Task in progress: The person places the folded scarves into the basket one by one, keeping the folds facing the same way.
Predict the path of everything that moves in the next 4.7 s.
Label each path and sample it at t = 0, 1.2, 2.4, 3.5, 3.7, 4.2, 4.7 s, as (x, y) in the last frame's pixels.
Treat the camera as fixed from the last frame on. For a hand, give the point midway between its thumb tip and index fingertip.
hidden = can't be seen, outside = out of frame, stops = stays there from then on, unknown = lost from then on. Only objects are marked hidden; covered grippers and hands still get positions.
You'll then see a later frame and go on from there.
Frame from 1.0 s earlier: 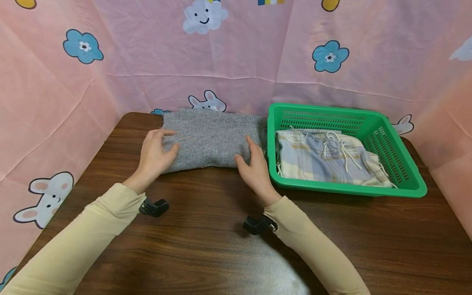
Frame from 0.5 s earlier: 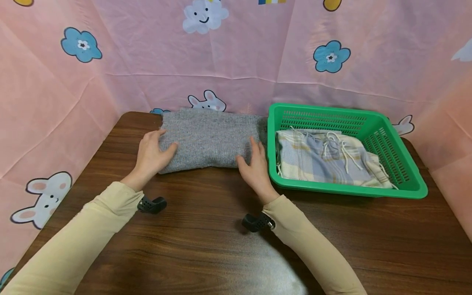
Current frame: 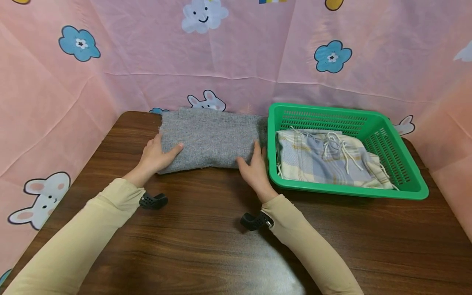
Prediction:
folded gray knit scarf: (211, 140) (209, 140) (208, 143) (205, 147) (205, 148) (203, 150) (201, 151)
left hand: (164, 137) (159, 138) (159, 141) (164, 145) (166, 148) stops
right hand: (241, 148) (248, 146) (236, 148) (232, 152) (231, 151) stops

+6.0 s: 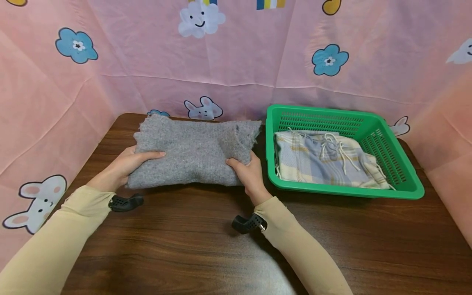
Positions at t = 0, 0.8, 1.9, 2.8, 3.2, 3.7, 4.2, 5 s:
folded gray knit scarf: (194, 153) (191, 150) (191, 141) (201, 137) (207, 136) (217, 135) (224, 136) (237, 138)
left hand: (156, 149) (150, 146) (147, 141) (156, 136) (161, 135) (171, 134) (179, 134) (189, 137)
right hand: (223, 153) (221, 150) (227, 143) (241, 138) (247, 137) (256, 137) (264, 140) (274, 142)

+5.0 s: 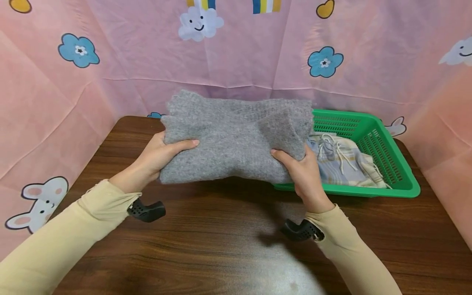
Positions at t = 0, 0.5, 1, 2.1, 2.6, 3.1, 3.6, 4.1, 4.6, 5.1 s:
folded gray knit scarf: (235, 138) (242, 139) (248, 140) (264, 141) (271, 142) (277, 142) (285, 141) (291, 142) (300, 142) (307, 142)
left hand: (188, 137) (195, 137) (201, 138) (215, 137) (223, 136) (227, 137) (236, 137) (241, 137) (250, 137) (257, 137)
right hand: (271, 142) (277, 142) (283, 144) (298, 143) (305, 145) (309, 145) (318, 143) (321, 144) (332, 145) (340, 145)

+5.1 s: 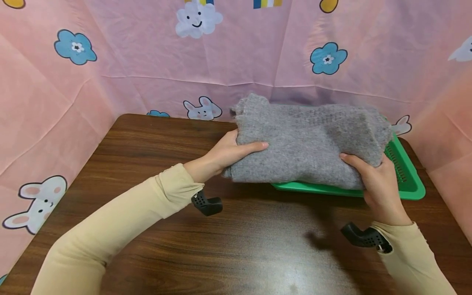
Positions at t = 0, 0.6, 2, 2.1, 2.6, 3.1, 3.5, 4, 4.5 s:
folded gray knit scarf: (308, 143) (321, 144) (342, 147) (343, 147) (345, 148) stops
left hand: (256, 137) (266, 134) (278, 135) (278, 135) (284, 137) (282, 139) (282, 143) (283, 145) (285, 145)
right hand: (342, 147) (355, 147) (375, 151) (376, 151) (376, 151) (377, 151) (374, 149) stops

